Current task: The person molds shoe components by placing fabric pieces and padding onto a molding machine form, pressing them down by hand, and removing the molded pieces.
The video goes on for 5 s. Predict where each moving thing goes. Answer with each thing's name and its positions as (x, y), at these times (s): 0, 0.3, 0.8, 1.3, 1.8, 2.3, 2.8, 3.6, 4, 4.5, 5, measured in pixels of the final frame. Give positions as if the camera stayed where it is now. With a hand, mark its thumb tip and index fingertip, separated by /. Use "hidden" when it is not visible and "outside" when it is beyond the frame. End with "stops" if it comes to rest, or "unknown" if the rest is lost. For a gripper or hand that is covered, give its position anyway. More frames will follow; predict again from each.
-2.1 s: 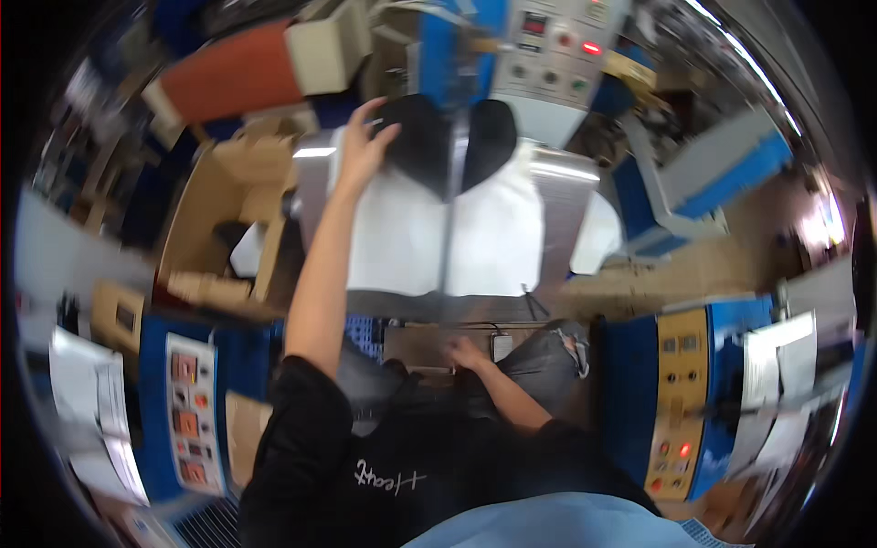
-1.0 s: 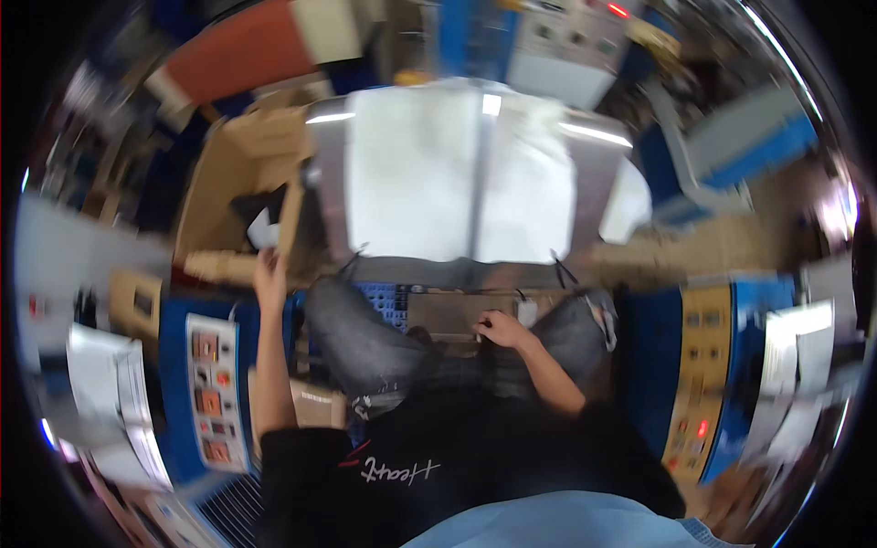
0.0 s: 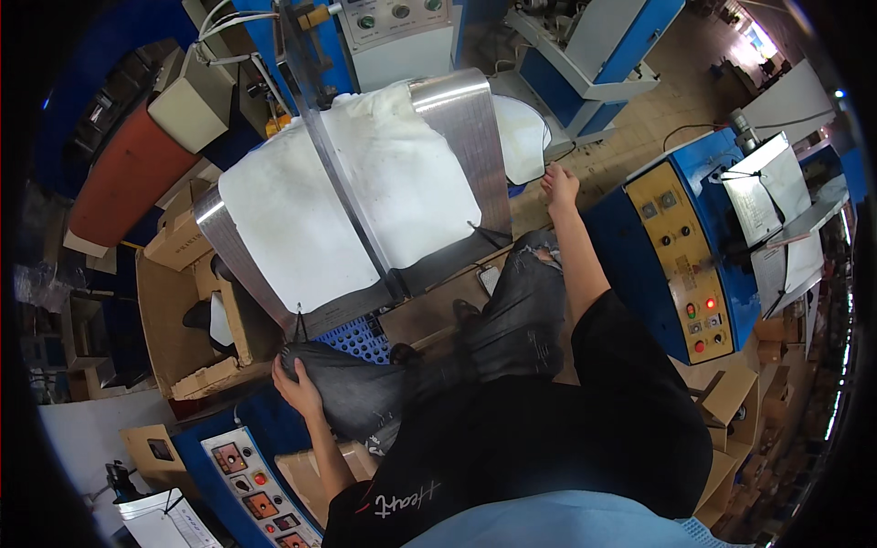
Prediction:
black fabric shoe upper: (521, 137) (522, 131) (524, 28) (418, 119) (387, 125) (361, 134) (358, 139) (337, 146) (325, 146) (314, 148) (320, 151)
right hand: (551, 161)/(551, 163) (538, 146)/(538, 150) (565, 56)/(560, 30) (502, 122)/(470, 97) (465, 115)/(427, 84) (430, 125)/(397, 104) (430, 132)/(399, 105) (395, 154)/(365, 98) (401, 155)/(356, 97) (394, 156)/(356, 97) (386, 160)/(361, 97)

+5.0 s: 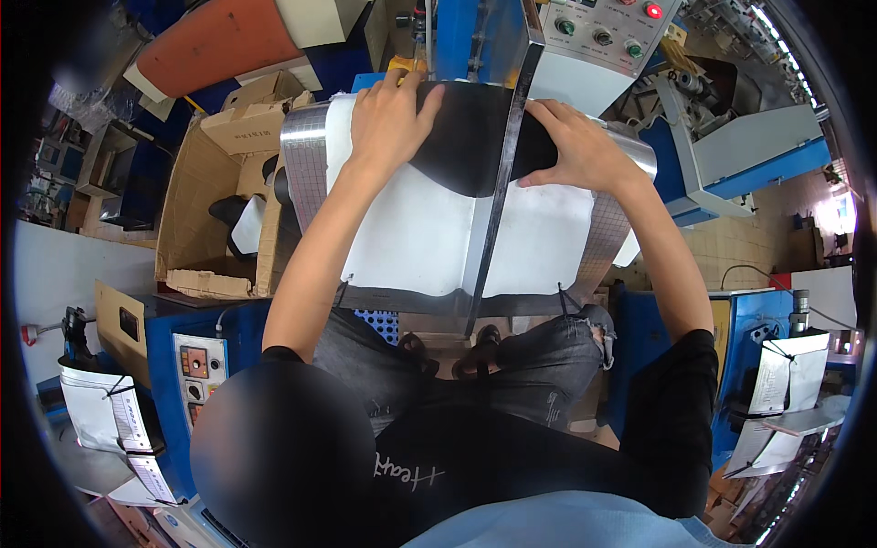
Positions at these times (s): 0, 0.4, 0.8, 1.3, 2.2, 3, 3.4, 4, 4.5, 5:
black fabric shoe upper: (466, 137) (473, 139) (467, 139) (473, 139) (478, 142) (481, 148) (486, 148) (481, 152) (482, 143) (482, 137)
left hand: (439, 92)/(417, 82) (477, 110)/(455, 91) (445, 95)/(426, 89) (443, 94)/(425, 92) (466, 96)/(448, 95) (477, 98)/(470, 85) (476, 108)/(470, 100) (475, 107)/(472, 97) (466, 92)/(453, 95) (465, 113)/(453, 91)
right hand: (526, 186)/(533, 103) (530, 180)/(525, 96) (527, 185)/(526, 100) (532, 187)/(529, 103) (520, 110)/(526, 112) (513, 118)/(520, 109) (520, 126)/(511, 108) (513, 128)/(508, 106) (517, 105)/(521, 108) (512, 101)/(518, 108)

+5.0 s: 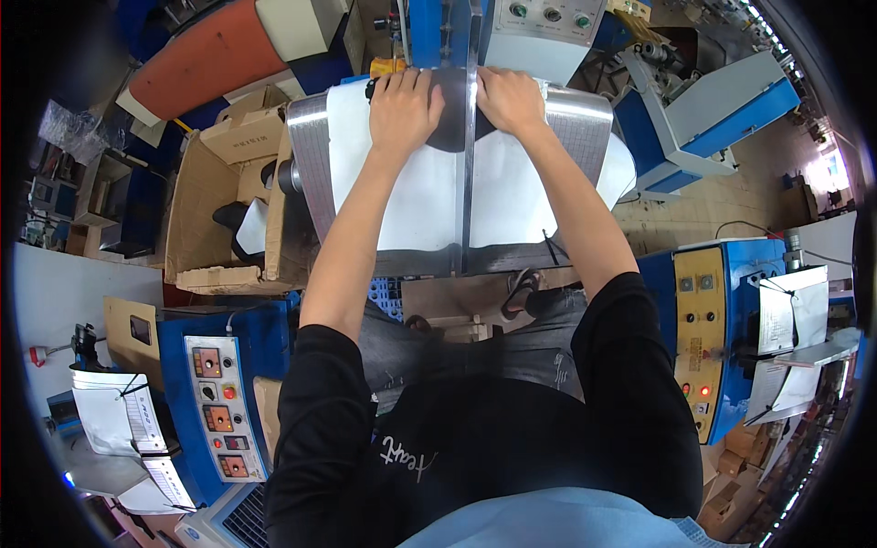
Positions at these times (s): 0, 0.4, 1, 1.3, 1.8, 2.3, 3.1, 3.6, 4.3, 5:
left hand: (439, 89)/(427, 74) (437, 90)/(425, 74) (426, 86)/(420, 74) (427, 86)/(420, 74) (417, 172)/(417, 138) (425, 296)/(419, 301) (445, 332)/(447, 319) (439, 321)/(447, 296) (441, 320)/(449, 289) (439, 317)/(447, 285)
right hand: (477, 75)/(484, 82) (475, 77)/(482, 83) (475, 79)/(481, 84) (477, 89)/(480, 73) (488, 195)/(486, 161) (495, 279)/(489, 259) (447, 318)/(447, 316) (450, 313)/(449, 311) (448, 315)/(442, 310) (445, 312)/(437, 305)

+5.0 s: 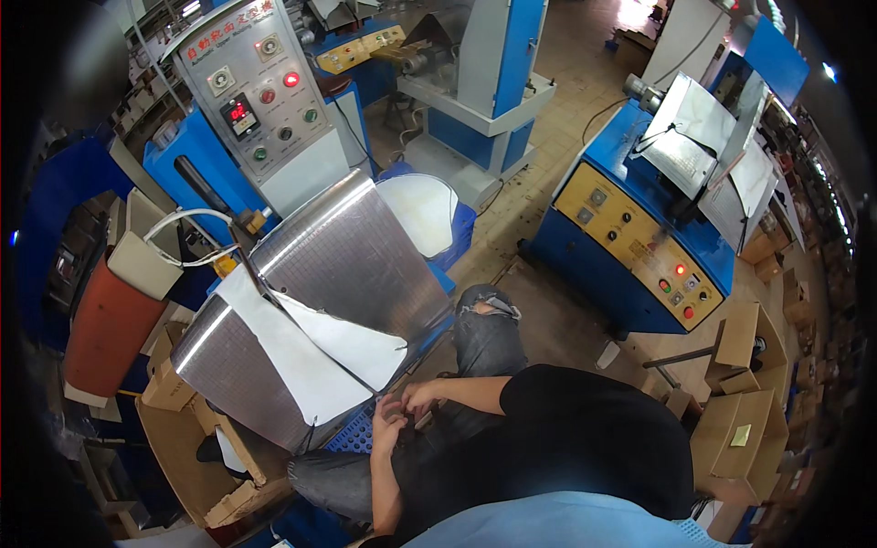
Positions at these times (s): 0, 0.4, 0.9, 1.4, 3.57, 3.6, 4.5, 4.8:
black fabric shoe upper: (419, 212) (419, 212) (419, 212) (419, 212) (337, 208) (337, 209) (339, 218) (329, 222)
left hand: (406, 423)/(392, 394) (403, 424)/(391, 399) (410, 419)/(404, 412) (416, 424)/(413, 423) (413, 420)/(416, 412) stops
right hand: (410, 414)/(402, 412) (409, 415)/(404, 418) (411, 411)/(408, 411) (418, 398)/(418, 392) (398, 211)/(373, 203) (397, 213)/(372, 203) (372, 238)/(328, 233) (327, 265)/(313, 230)

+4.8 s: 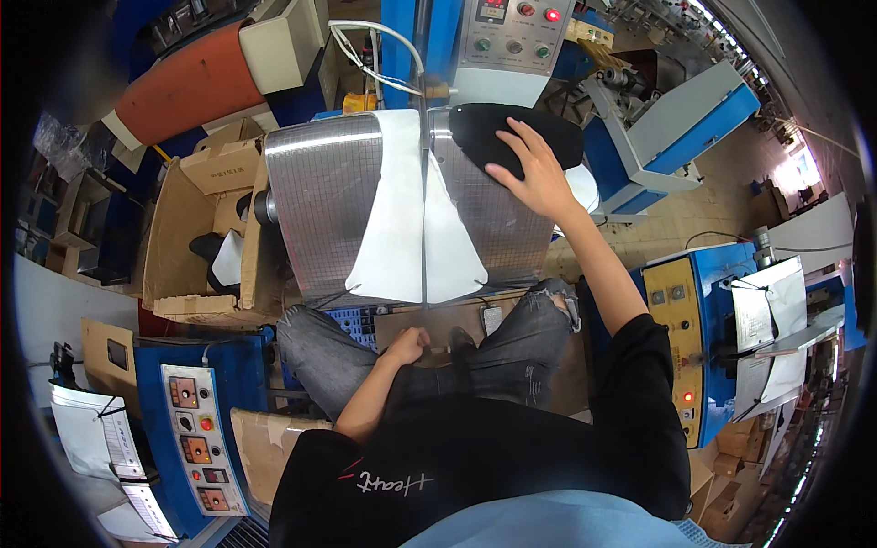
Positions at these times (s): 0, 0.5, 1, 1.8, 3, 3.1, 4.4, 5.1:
black fabric shoe upper: hidden hidden hidden hidden (398, 123) (362, 124) (225, 266) (225, 266)
black fabric shoe upper: (510, 141) (514, 146) (519, 147) (517, 146) (535, 138) (535, 140) (529, 128) (522, 135)
left hand: (418, 346)/(426, 343) (422, 351)/(430, 343) (424, 353)/(430, 347) (429, 353)/(430, 347) (339, 121)/(329, 132) (305, 118)/(298, 126) (406, 150)/(391, 145) (408, 165)/(394, 157)
right hand: (494, 171)/(502, 136) (488, 114)/(496, 114) (493, 112)/(500, 112) (496, 113)/(501, 114) (504, 113)/(513, 106) (507, 113)/(515, 106) (511, 135)/(493, 114) (535, 126)/(545, 107)

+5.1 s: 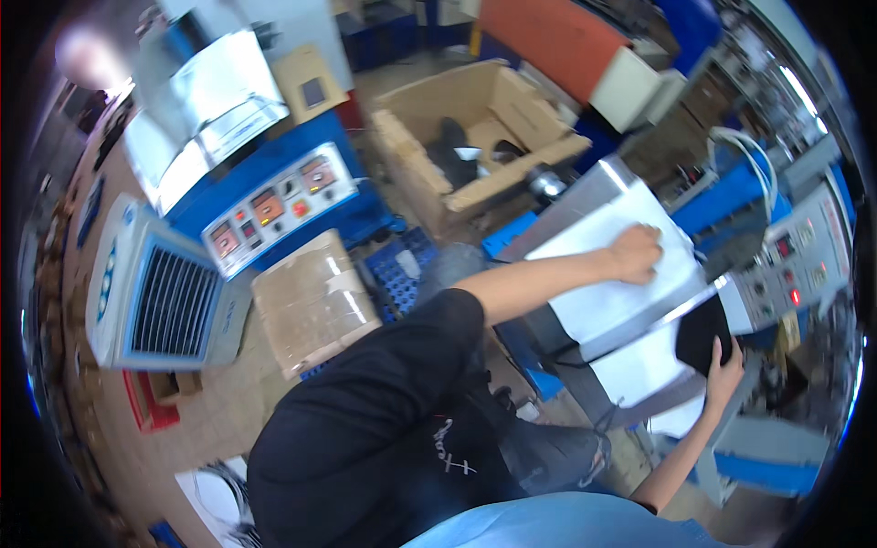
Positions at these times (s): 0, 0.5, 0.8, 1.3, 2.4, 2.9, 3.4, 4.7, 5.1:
black fabric shoe upper: (704, 336) (701, 326) (700, 327) (698, 323) (685, 299) (683, 285) (678, 274) (663, 260) (667, 258)
left hand: (649, 273)/(646, 258) (644, 267)/(639, 253) (641, 268)/(632, 256) (640, 267)/(628, 255) (659, 244)/(670, 234) (668, 228)/(668, 217) (688, 247)/(690, 221) (643, 208)/(643, 191) (647, 230)/(632, 231)
right hand: (721, 341)/(736, 337) (715, 366)/(731, 325) (706, 384)/(731, 332) (705, 377)/(730, 323) (702, 356)/(724, 309) (698, 343)/(721, 298) (688, 321)/(709, 274) (699, 279)/(704, 284) (699, 279)/(704, 282)

